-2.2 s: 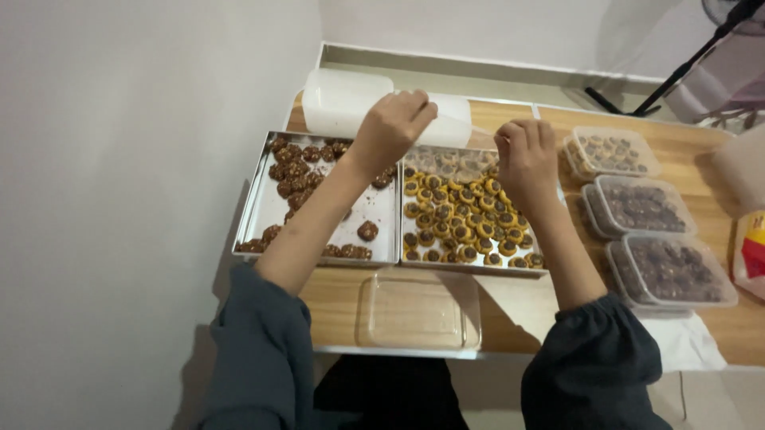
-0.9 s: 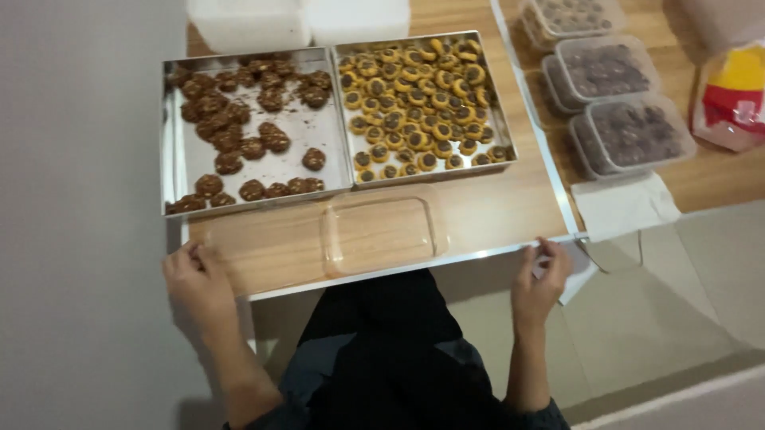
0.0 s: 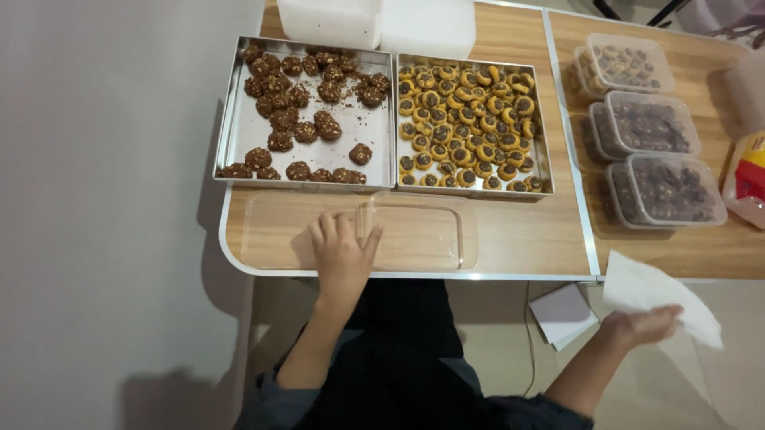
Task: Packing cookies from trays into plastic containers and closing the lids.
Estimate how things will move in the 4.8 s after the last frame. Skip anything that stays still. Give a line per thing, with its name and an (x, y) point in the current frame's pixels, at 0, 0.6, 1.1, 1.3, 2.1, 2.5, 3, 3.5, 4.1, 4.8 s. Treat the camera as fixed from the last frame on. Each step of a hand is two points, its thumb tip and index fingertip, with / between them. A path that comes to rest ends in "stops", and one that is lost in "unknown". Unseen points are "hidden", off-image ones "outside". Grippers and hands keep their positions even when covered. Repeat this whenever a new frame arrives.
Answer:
empty clear plastic container: (420, 232) (446, 248) (451, 254) (449, 246) (447, 240) (440, 237) (444, 239) (447, 235) (448, 235) (442, 230)
white paper towel: (657, 296) (563, 276) (502, 234) (466, 239) (444, 265) (449, 264) (483, 242) (463, 253) (480, 226) (465, 207)
left hand: (379, 228)/(348, 223) (400, 246)/(391, 258) (424, 278)/(431, 244) (422, 277)/(424, 247) (392, 254)/(385, 227) (390, 250)/(389, 224) (393, 251)/(392, 225) (393, 250)/(394, 230) (397, 251)/(401, 227) (398, 245)/(399, 223)
right hand: (680, 307)/(677, 301) (532, 289)/(526, 294) (468, 251)/(464, 241) (432, 269)/(431, 249) (424, 296)/(429, 287) (419, 286)/(423, 271) (451, 261)/(466, 243) (460, 298)/(456, 286) (456, 225)/(458, 212) (447, 223)/(455, 204)

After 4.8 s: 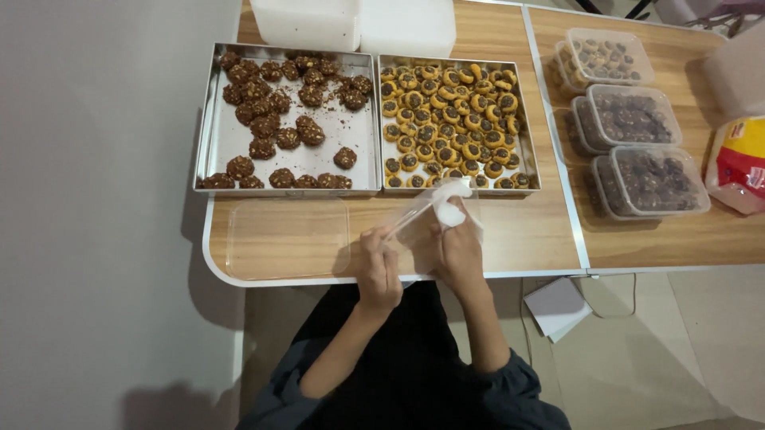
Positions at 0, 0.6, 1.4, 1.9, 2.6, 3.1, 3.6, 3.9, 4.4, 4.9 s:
white paper towel: (453, 205) (417, 252) (420, 262) (416, 260) (468, 234) (413, 255) (442, 213) (450, 215) (432, 214) (418, 232)
left hand: (386, 247)/(386, 225) (399, 281)/(389, 234) (403, 279)/(405, 242) (408, 286)/(410, 245) (401, 285)/(401, 242) (404, 285)/(401, 245) (402, 281)/(399, 240) (404, 284)/(400, 242) stops
right hand: (436, 222)/(444, 203) (411, 274)/(395, 267) (446, 239)/(410, 226) (446, 251)/(405, 253) (484, 261)/(468, 282) (406, 283)/(400, 269) (451, 235)/(459, 212) (468, 230)/(463, 219) (454, 238)/(443, 210) (420, 255)/(419, 246)

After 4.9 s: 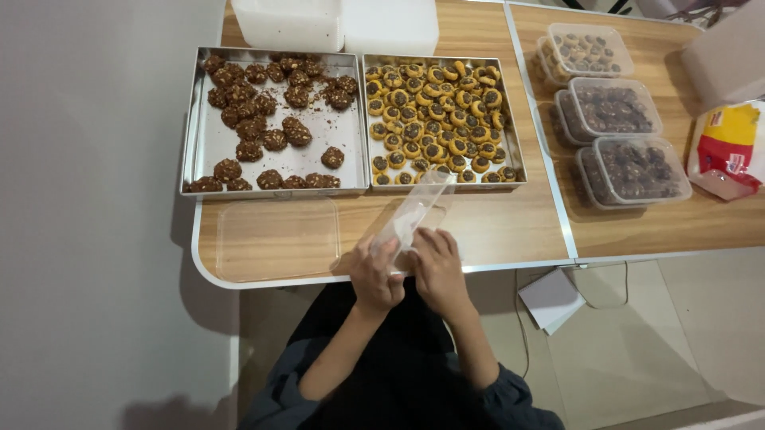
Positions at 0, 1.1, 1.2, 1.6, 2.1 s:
empty clear plastic container: (410, 220) (418, 232) (419, 236) (426, 237) (427, 234)
white paper towel: (409, 229) (477, 261) (519, 258) (598, 246) (600, 246)
left hand: (401, 283)/(394, 242) (382, 252)/(378, 222) (375, 238)/(376, 211) (378, 229)/(374, 213) (383, 225)/(368, 194)
right hand: (411, 252)/(410, 243) (509, 252)/(482, 229) (552, 254)/(536, 232) (633, 251)/(618, 223) (613, 246)/(656, 277)

